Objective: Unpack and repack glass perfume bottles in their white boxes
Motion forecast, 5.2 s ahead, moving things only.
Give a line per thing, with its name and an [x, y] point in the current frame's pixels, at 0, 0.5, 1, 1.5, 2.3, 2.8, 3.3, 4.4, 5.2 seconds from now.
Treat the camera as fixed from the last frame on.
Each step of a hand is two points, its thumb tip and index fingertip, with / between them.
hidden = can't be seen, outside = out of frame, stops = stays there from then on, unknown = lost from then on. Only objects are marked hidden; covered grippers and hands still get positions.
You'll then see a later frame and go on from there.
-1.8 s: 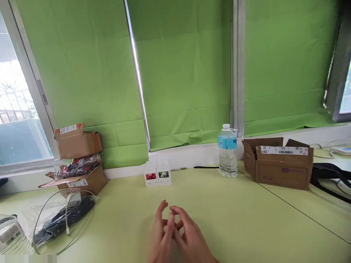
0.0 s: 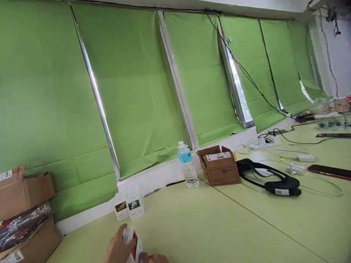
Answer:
white perfume box with red flower picture: [132, 245] [129, 255] outside outside outside outside outside outside outside
left hand: [130, 238]/[129, 229] [128, 262]/[127, 237] outside/[124, 245] outside/[130, 243] outside/[133, 245] outside/[136, 247] outside/[126, 255] outside/[133, 250] outside/[125, 247]

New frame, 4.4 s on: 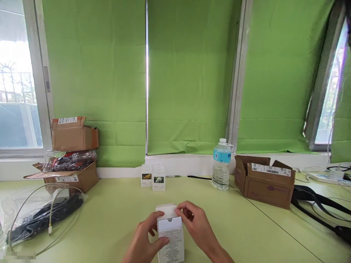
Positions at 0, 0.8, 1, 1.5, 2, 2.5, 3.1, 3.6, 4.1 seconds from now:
white perfume box with red flower picture: [171, 240] [161, 228] [160, 228] [159, 228] [160, 228] [161, 228] [166, 226] [170, 234] [166, 234]
left hand: [164, 239]/[164, 216] [156, 223]/[159, 210] [158, 222]/[153, 213] [154, 213]/[153, 214] [156, 216]/[153, 214] [159, 224]/[157, 212] [159, 233]/[162, 214] [165, 246]/[163, 217] [149, 251]/[160, 225]
right hand: [177, 208]/[178, 217] [169, 221]/[174, 239] [170, 223]/[172, 236] [170, 243]/[159, 219] [175, 217]/[169, 213] [177, 216]/[170, 212] [176, 212]/[173, 222] [172, 223]/[170, 225] [174, 241]/[167, 237]

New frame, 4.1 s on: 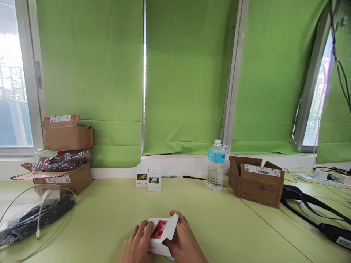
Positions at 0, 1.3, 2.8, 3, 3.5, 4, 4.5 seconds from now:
white perfume box with red flower picture: [160, 235] [161, 236] [137, 214] [140, 221] [137, 226] stops
white cardboard insert: hidden hidden [163, 223] [164, 231] [168, 240] [155, 230] [134, 209]
glass perfume bottle: hidden hidden hidden hidden hidden [177, 224] [178, 238]
gold perfume cap: hidden hidden [181, 219] [182, 219] [181, 225] [187, 216] [186, 225]
left hand: [143, 253]/[154, 226] [142, 252]/[155, 226] [120, 227]/[128, 210] [120, 233]/[129, 208] [159, 262]/[161, 216] [156, 250]/[156, 216] [134, 216]/[128, 197]
right hand: [168, 242]/[161, 239] [165, 242]/[163, 234] [177, 219]/[176, 229] [180, 219]/[181, 230] [181, 229]/[176, 234] [186, 219]/[190, 229] [189, 227]/[191, 232]

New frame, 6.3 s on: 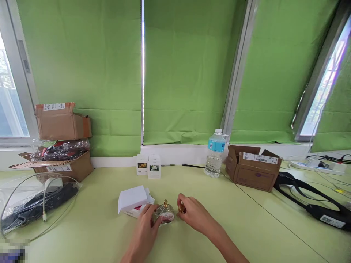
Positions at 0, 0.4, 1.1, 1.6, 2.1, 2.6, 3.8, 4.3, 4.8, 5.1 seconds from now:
glass perfume bottle: [165, 215] [165, 215] [164, 214] [166, 214] [167, 215] [166, 214] [163, 212] [163, 213] [178, 191] [199, 188]
gold perfume cap: [182, 208] [180, 214] [179, 216] stops
small gold spray nozzle: [166, 202] [165, 202] [166, 201] [173, 194] [185, 215] [185, 215] hidden hidden hidden [185, 217]
left hand: [163, 215]/[162, 209] [162, 215]/[161, 209] [161, 216]/[163, 209] [161, 215]/[162, 209] [162, 215]/[161, 208] [161, 216]/[161, 208] [159, 217]/[160, 210] [155, 227]/[154, 203] [164, 221]/[155, 203] [163, 221]/[160, 209]
right hand: [183, 214]/[180, 209] [183, 220]/[179, 218] [170, 205]/[163, 198] [175, 197]/[168, 192] [188, 215]/[187, 217] [191, 218]/[184, 217] [162, 214]/[163, 206] [159, 221]/[161, 203] [173, 197]/[179, 182] [195, 192]/[199, 182]

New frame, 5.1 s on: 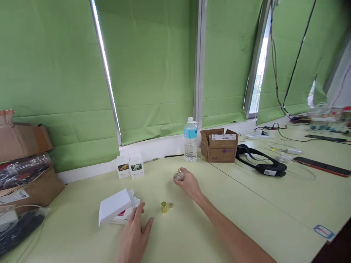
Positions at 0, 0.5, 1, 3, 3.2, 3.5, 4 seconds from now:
glass perfume bottle: [179, 175] [178, 176] [174, 172] [170, 162] stops
gold perfume cap: [164, 207] [164, 207] [164, 207] [164, 207] [164, 207] [164, 207] [162, 199]
left hand: [149, 217]/[145, 206] [149, 219]/[150, 211] [149, 222]/[152, 217] [155, 225]/[154, 224] [156, 225]/[155, 224] [155, 224]/[156, 225] [152, 225]/[155, 224]
right hand: [177, 180]/[179, 170] [176, 180]/[179, 169] [173, 174]/[177, 165] [174, 163]/[175, 161] unknown

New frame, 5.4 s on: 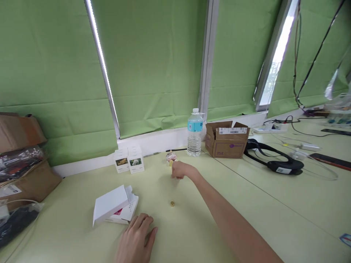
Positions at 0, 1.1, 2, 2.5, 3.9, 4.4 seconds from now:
white cardboard insert: [111, 202] [111, 202] [111, 202] [118, 198] [144, 191] [156, 207]
small gold spray nozzle: [172, 203] [177, 164] [176, 163] hidden hidden hidden
left hand: [151, 226]/[154, 226] [153, 228]/[154, 225] [152, 227]/[154, 226] [119, 204]/[118, 195] [138, 222]/[135, 196] [156, 234]/[155, 218]
right hand: [171, 178]/[173, 177] [175, 169]/[176, 165] [175, 166]/[176, 164] [163, 160]/[163, 165] [155, 193]/[154, 196] [179, 210]/[167, 211]

